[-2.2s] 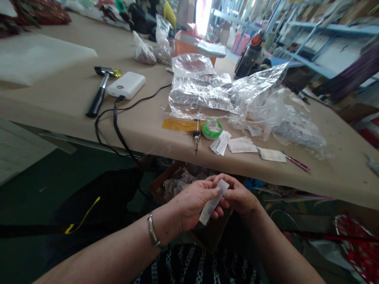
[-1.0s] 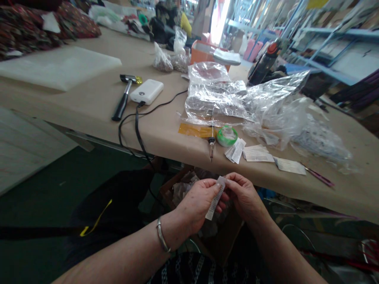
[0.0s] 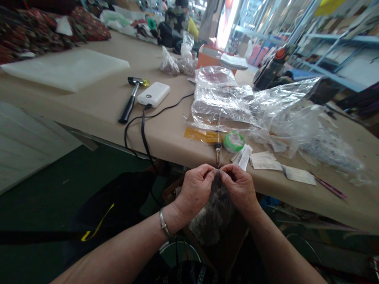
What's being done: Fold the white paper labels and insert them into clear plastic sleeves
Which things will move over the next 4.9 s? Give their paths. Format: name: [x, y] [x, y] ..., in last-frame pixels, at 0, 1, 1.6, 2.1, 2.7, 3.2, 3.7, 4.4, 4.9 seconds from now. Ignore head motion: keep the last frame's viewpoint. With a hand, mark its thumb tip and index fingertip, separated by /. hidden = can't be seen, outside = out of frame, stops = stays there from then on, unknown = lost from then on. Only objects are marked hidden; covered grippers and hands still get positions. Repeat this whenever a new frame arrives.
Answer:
white paper labels: hidden hidden hidden [247, 168] [232, 198] [235, 203] [237, 200] [233, 204] [228, 201]
left hand: [216, 171]/[219, 178] [213, 176]/[216, 182] [207, 184]/[210, 183] [230, 191]/[232, 196] [242, 188]/[243, 191] [246, 190]/[251, 191] [245, 192]/[247, 192] [243, 191]/[244, 195] [238, 191]/[237, 192]
right hand: [221, 174]/[220, 175] [234, 173]/[232, 170] [252, 163]/[250, 161] [251, 178]/[246, 176] [257, 178]/[261, 165] [252, 203]/[245, 200] [242, 213]/[234, 206] [302, 195]/[296, 189] [232, 216]/[224, 212]

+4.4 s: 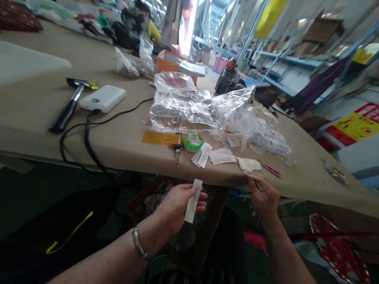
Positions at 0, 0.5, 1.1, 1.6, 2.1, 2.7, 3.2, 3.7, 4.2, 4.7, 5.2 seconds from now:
white paper labels: [193, 201] [187, 200] [188, 205] [191, 223] [181, 215] [175, 209] [175, 184] [175, 175] [176, 173] [176, 171] hidden
left hand: [202, 187]/[204, 191] [196, 188]/[195, 189] [195, 190]/[200, 193] [203, 207]/[206, 215] [193, 201]/[194, 207] [185, 193]/[186, 202] [179, 183]/[182, 192] [173, 175]/[178, 180] [173, 172]/[178, 178] [173, 171]/[178, 178] [168, 181]/[172, 178]
right hand: [249, 181]/[245, 177] [191, 213]/[184, 211] [202, 201]/[201, 189] [202, 213]/[193, 206] [189, 203]/[187, 186] [186, 191]/[186, 185] [179, 182]/[181, 185] [178, 175]/[179, 178] [179, 172]/[179, 174] [179, 172]/[179, 173] [204, 172]/[201, 162]

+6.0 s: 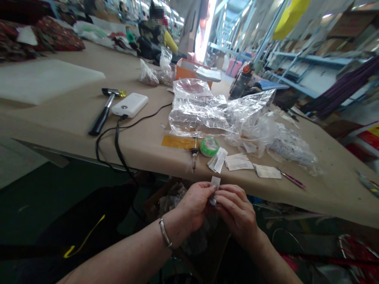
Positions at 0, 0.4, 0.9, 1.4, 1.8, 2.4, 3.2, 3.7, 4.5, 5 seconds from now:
white paper labels: [214, 190] [209, 202] [212, 203] [211, 203] [211, 206] [207, 203] [212, 221] [210, 225] [199, 214] [192, 209]
left hand: [221, 187]/[221, 188] [216, 189]/[219, 192] [221, 193]/[222, 194] [219, 192]/[221, 194] [219, 193]/[220, 195] [215, 192]/[215, 194] [221, 205]/[226, 211] [225, 215]/[224, 226] [211, 203]/[212, 207] [202, 196]/[203, 204]
right hand: [220, 204]/[214, 198] [238, 180]/[235, 175] [216, 213]/[209, 212] [252, 187]/[259, 171] [268, 190]/[264, 183] [212, 218]/[203, 215] [220, 214]/[211, 199] [221, 217]/[212, 207] [207, 202]/[202, 189] [201, 191]/[203, 194]

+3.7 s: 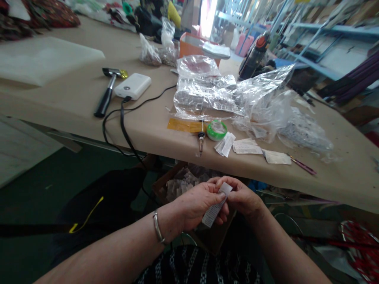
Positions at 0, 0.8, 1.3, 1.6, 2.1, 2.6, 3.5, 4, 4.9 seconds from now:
white paper labels: [217, 204] [205, 195] [199, 190] [198, 169] [199, 160] [200, 158] hidden hidden hidden
white paper labels: hidden hidden hidden hidden hidden hidden hidden [223, 168] [217, 187]
left hand: [232, 196]/[231, 205] [217, 185]/[218, 188] [209, 177]/[210, 185] [204, 170]/[206, 178] [198, 159]/[202, 166] [198, 157]/[201, 165] [193, 167]/[195, 165] [222, 165]/[226, 172] [224, 175]/[227, 178]
right hand: [228, 197]/[218, 188] [213, 183]/[208, 172] [207, 173]/[209, 176] [202, 168]/[204, 171] [202, 161]/[202, 163] [203, 160]/[202, 161] [227, 162]/[225, 151] [227, 182]/[222, 181] [242, 163]/[242, 156]

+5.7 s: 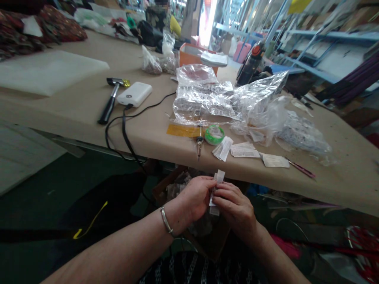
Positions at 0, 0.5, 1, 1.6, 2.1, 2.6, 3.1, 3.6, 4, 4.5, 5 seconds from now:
white paper labels: [215, 194] [215, 192] [214, 192] [214, 195] [209, 191] [208, 193] [211, 197] [211, 204] [209, 202] [204, 200] [198, 196]
left hand: [224, 185]/[225, 185] [223, 185]/[223, 187] [222, 182]/[225, 182] [221, 183]/[223, 184] [217, 183]/[218, 181] [216, 178]/[217, 180] [219, 183]/[224, 188] [223, 195]/[224, 203] [222, 193]/[220, 202] [217, 192]/[218, 195] [212, 186]/[209, 194]
right hand: [219, 203]/[211, 202] [217, 208]/[209, 205] [241, 190]/[242, 175] [275, 175]/[270, 170] [211, 200]/[202, 198] [212, 199]/[203, 197] [219, 181]/[221, 181] [219, 198]/[210, 185] [216, 191]/[210, 177] [212, 190]/[209, 176] [207, 184]/[200, 175]

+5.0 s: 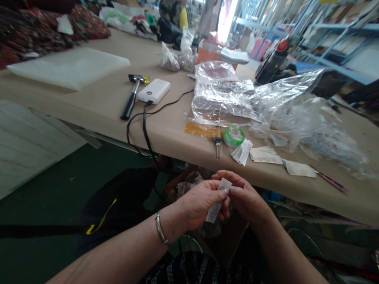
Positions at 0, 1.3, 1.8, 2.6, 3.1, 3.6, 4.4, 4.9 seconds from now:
white paper labels: [219, 200] [215, 175] [215, 171] [216, 165] [216, 164] [214, 174] hidden hidden
left hand: [235, 191]/[230, 200] [220, 177]/[220, 188] [221, 174]/[223, 183] [215, 166]/[217, 174] [214, 163]/[217, 172] [212, 170]/[215, 178] [210, 182]/[214, 185] [241, 176]/[245, 181]
right hand: [228, 189]/[219, 178] [217, 173]/[219, 173] [219, 171]/[219, 173] [220, 167]/[218, 169] [220, 166]/[219, 167] [226, 171]/[225, 167] [243, 169]/[243, 158] [247, 193]/[240, 190]

